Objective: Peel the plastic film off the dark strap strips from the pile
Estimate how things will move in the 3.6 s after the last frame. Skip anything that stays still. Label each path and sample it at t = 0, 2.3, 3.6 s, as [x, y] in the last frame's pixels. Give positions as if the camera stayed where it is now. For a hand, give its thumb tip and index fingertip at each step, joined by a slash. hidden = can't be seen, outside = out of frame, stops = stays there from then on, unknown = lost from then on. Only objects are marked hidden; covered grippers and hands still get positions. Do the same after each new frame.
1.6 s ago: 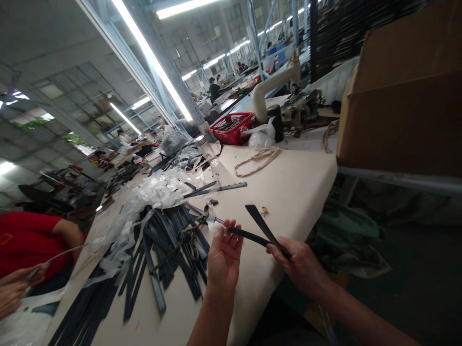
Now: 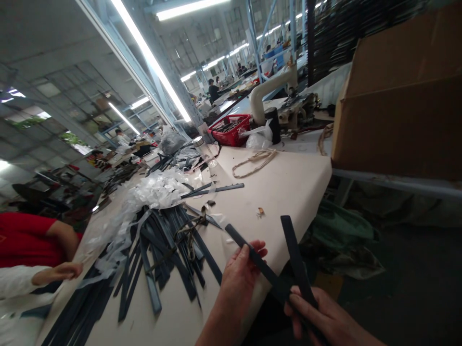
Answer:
dark strap strip: [266, 270] [299, 245] [270, 254]
dark strap strip: [299, 269] [352, 264] [302, 262]
clear plastic film sleeve: [219, 221] [254, 183] [236, 207]
left hand: [250, 244]/[260, 243] [305, 244]/[311, 239] [269, 242]/[270, 246]
right hand: [284, 286]/[283, 310] [312, 278]/[296, 287] [284, 271]/[283, 296]

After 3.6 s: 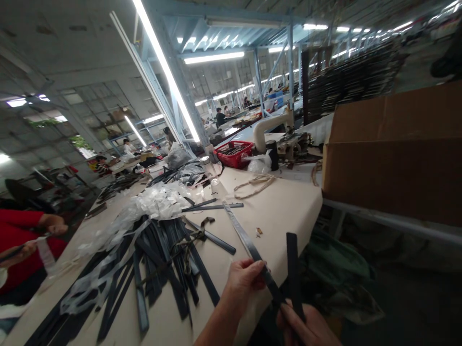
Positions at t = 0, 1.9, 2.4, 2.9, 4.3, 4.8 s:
dark strap strip: [266, 273] [268, 268] [267, 279] [259, 273] [279, 294] [278, 299]
dark strap strip: [295, 284] [297, 274] [297, 290] [297, 308] hidden [345, 283]
clear plastic film sleeve: [237, 224] [237, 219] [241, 239] [237, 239] [256, 251] [257, 255]
left hand: [265, 259]/[265, 266] [266, 250]/[267, 253] [286, 290]/[287, 299] [270, 277]/[273, 285] [316, 342]/outside [308, 337]/outside
right hand: [278, 290]/[276, 320] [288, 294]/[302, 328] unknown

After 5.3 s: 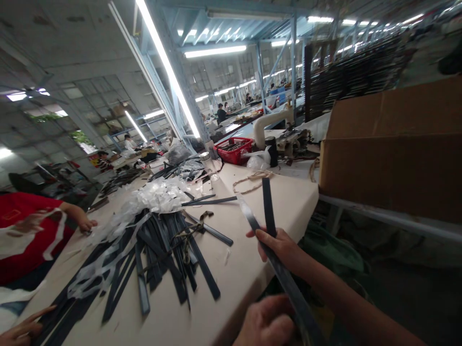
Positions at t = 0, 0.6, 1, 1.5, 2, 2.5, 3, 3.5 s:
dark strap strip: [284, 277] [223, 276] [221, 264] [216, 264] [220, 267] [220, 265] [218, 263] [201, 240]
dark strap strip: [269, 213] [252, 279] [233, 257] [228, 257] [226, 256] stops
clear plastic film sleeve: [278, 267] [223, 276] [221, 264] [218, 267] [221, 267] [223, 267] [223, 268] [207, 246]
right hand: [255, 231]/[249, 240] [246, 302]/[247, 327] [223, 272]/[232, 301] [222, 274]/[226, 292] [223, 268]/[227, 284] [218, 274]/[223, 284] [219, 275]/[226, 292] [230, 283]/[229, 289]

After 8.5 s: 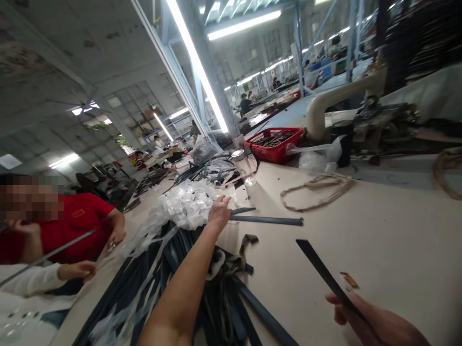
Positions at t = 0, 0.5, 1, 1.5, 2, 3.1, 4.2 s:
dark strap strip: hidden hidden [333, 267] [273, 325] [276, 281] [295, 307] [314, 308]
clear plastic film sleeve: hidden [227, 196] [234, 288] outside outside [286, 336] outside
left hand: [231, 209]/[232, 200] [237, 206]/[234, 206] [218, 300]/[235, 289] outside unknown

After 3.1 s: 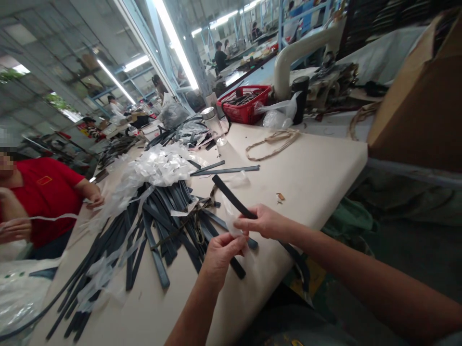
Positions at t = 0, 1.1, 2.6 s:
dark strap strip: [242, 209] [253, 207] [276, 235]
clear plastic film sleeve: [235, 225] [249, 227] [249, 204]
left hand: [246, 236]/[248, 238] [258, 237]/[257, 230] [266, 215]/[270, 218]
right hand: [232, 218]/[239, 226] [249, 224]/[254, 227] [269, 238]/[278, 260]

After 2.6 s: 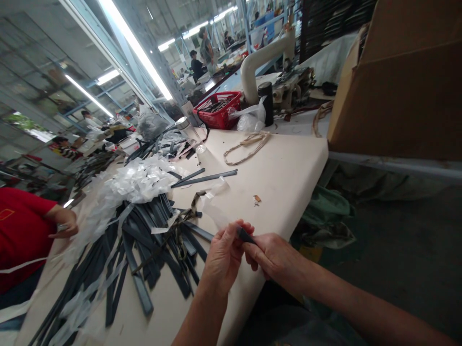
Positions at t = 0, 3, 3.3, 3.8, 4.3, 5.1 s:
dark strap strip: [249, 240] hidden hidden hidden [221, 260] [215, 260]
clear plastic film sleeve: [219, 213] hidden hidden hidden [219, 234] [212, 254]

